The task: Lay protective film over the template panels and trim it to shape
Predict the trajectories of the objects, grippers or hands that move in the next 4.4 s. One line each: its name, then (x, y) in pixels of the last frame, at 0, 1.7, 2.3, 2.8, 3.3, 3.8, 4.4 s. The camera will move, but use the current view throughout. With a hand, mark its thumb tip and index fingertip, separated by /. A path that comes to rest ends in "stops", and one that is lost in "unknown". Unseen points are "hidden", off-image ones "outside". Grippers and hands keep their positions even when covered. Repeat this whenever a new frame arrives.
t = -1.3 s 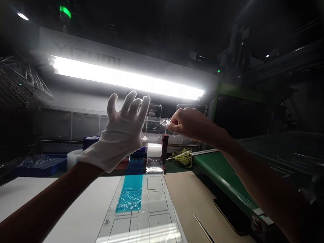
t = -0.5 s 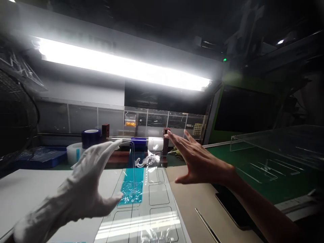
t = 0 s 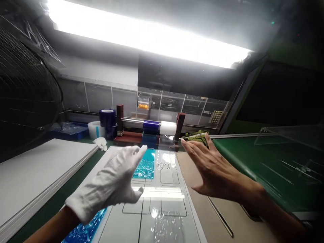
clear plastic panel: (166, 169) hidden (151, 232) outside outside outside (185, 237)
slim metal craft knife: (221, 217) (219, 207) (211, 231) outside outside outside (227, 215)
small crumpled wad of clear film: (165, 166) (183, 166) stops
right hand: (191, 181)/(181, 140) (217, 204)/(215, 207) (217, 232)/(203, 219) outside outside outside (217, 212)/(222, 219)

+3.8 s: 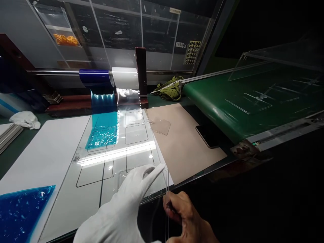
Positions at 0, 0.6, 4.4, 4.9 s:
clear plastic panel: (157, 205) (140, 193) (139, 158) (139, 158)
slim metal craft knife: (171, 207) (187, 156) (183, 147) (183, 147)
left hand: (155, 170)/(159, 174) (146, 206)/(133, 157) unknown
right hand: outside/(170, 218) (178, 157)/(183, 160) (142, 146)/(142, 126) (145, 111)/(148, 119)

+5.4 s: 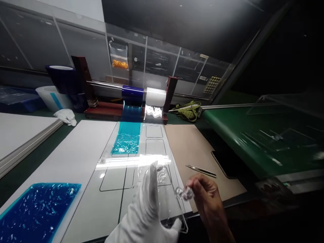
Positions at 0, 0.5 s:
small crumpled wad of clear film: (184, 193) (172, 183)
left hand: (167, 210)/(149, 166) (161, 212)/(171, 175)
right hand: (193, 180)/(185, 186) (181, 186)/(176, 195)

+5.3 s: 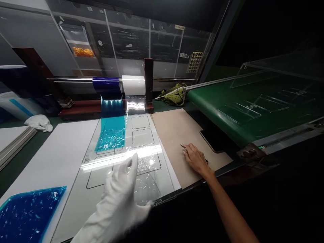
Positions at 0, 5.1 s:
clear plastic panel: (139, 182) (142, 137)
right hand: (186, 151)/(184, 148) (131, 146)/(115, 133)

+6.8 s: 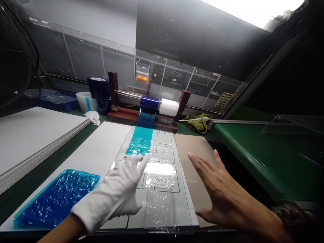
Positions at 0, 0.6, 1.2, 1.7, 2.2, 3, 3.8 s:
clear plastic panel: (170, 182) (171, 168) (151, 182) (169, 203) (171, 221) hidden (194, 202)
slim metal craft knife: (206, 183) (206, 183) (210, 190) (191, 206) (182, 225) outside (215, 196)
right hand: (194, 205)/(189, 156) (191, 182)/(199, 150) (198, 167)/(200, 162) (198, 192)/(189, 196) outside/(184, 227) outside (208, 191)/(211, 191)

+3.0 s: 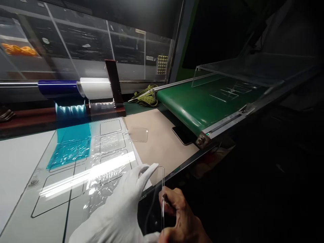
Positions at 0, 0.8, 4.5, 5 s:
clear plastic panel: hidden (124, 184) (109, 125) (109, 125)
slim metal craft knife: (169, 202) (167, 154) (134, 161) (134, 161)
blue protective film strip: (71, 144) (71, 144) (57, 191) (61, 185)
right hand: outside/(157, 203) (155, 157)/(159, 155) unknown

